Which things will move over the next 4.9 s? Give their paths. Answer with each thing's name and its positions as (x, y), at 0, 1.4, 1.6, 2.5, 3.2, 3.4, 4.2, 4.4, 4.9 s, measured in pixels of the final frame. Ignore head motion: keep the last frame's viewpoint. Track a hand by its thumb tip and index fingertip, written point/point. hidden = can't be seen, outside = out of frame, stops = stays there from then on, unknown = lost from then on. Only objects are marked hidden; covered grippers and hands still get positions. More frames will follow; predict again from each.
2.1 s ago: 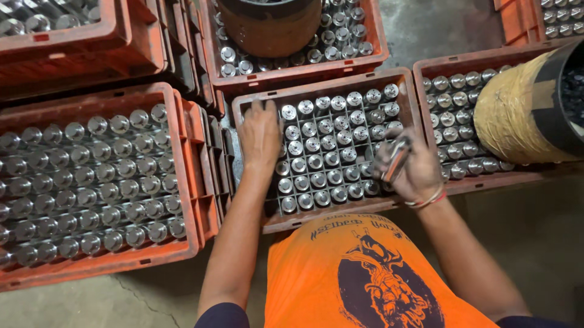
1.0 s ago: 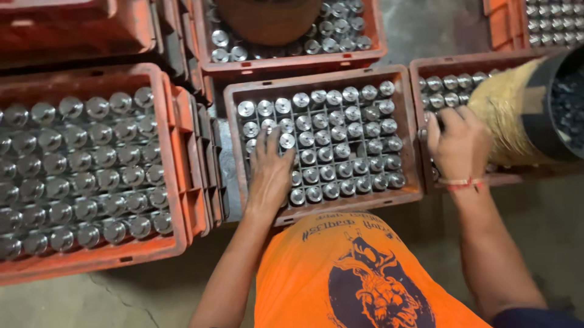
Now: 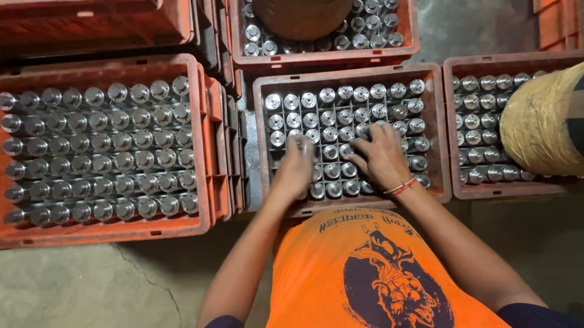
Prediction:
left hand: (303, 143)/(306, 138) (312, 132)/(308, 126) (322, 155)/(317, 144) (323, 162)/(314, 154) (322, 144)/(318, 135) (321, 156)/(315, 152) (342, 165)/(359, 158) (344, 161)/(356, 158) (367, 160)/(352, 149)
right hand: (347, 157)/(354, 145) (343, 175)/(355, 158) (343, 174)/(355, 160) (343, 168)/(347, 148) (340, 136)/(339, 116) (361, 163)/(363, 148) (377, 167)/(385, 157) (382, 163)/(388, 151) (395, 163)/(399, 156)

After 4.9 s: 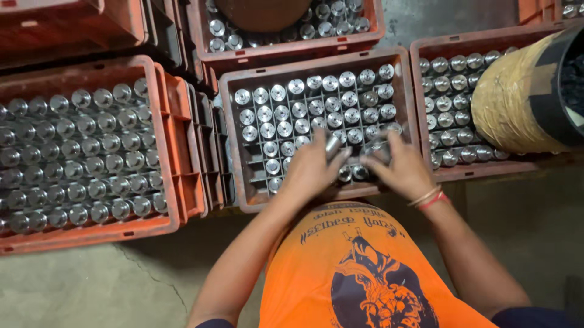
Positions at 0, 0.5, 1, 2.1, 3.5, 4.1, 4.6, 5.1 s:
shiny steel cylinder: (376, 149) (395, 146) (418, 142) hidden hidden hidden hidden hidden
shiny steel cylinder: hidden hidden hidden hidden hidden hidden (274, 161) (287, 165)
shiny steel cylinder: hidden hidden hidden hidden hidden hidden (434, 158) (389, 166)
left hand: (342, 148)/(329, 139) (331, 159)/(326, 152) (273, 152)/(269, 148) (265, 154)/(268, 146) (268, 176)/(270, 165) (295, 171)/(280, 165) (259, 159)/(258, 151) (290, 172)/(278, 160)
right hand: (372, 150)/(376, 142) (376, 155)/(387, 145) (435, 138)/(432, 132) (394, 152)/(409, 138) (394, 156)/(407, 153) (396, 175)/(401, 159) (428, 154)/(418, 141) (385, 169)/(392, 158)

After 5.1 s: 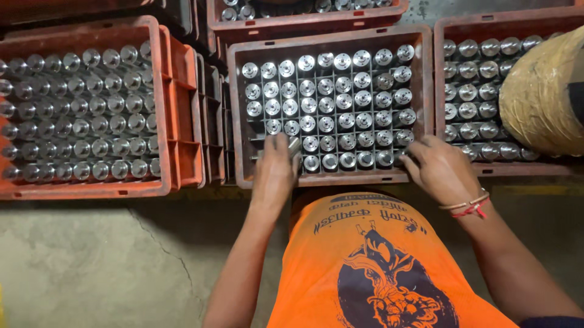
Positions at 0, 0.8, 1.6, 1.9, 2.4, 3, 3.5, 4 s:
shiny steel cylinder: (293, 147) (273, 144) hidden hidden hidden hidden hidden hidden
shiny steel cylinder: (401, 158) (387, 156) hidden hidden hidden hidden hidden hidden
left hand: (296, 154)/(284, 140) (296, 168)/(283, 156) (276, 136)/(281, 137) (306, 166)/(288, 157) (314, 170)/(299, 161) (278, 150)/(284, 145) (319, 168)/(307, 160) (334, 166)/(316, 160)
right hand: (397, 160)/(406, 149) (389, 159)/(399, 147) (380, 161)/(387, 150) (362, 167)/(377, 156) (374, 163)/(380, 152) (370, 167)/(372, 150) (348, 169)/(363, 156) (363, 161)/(367, 151)

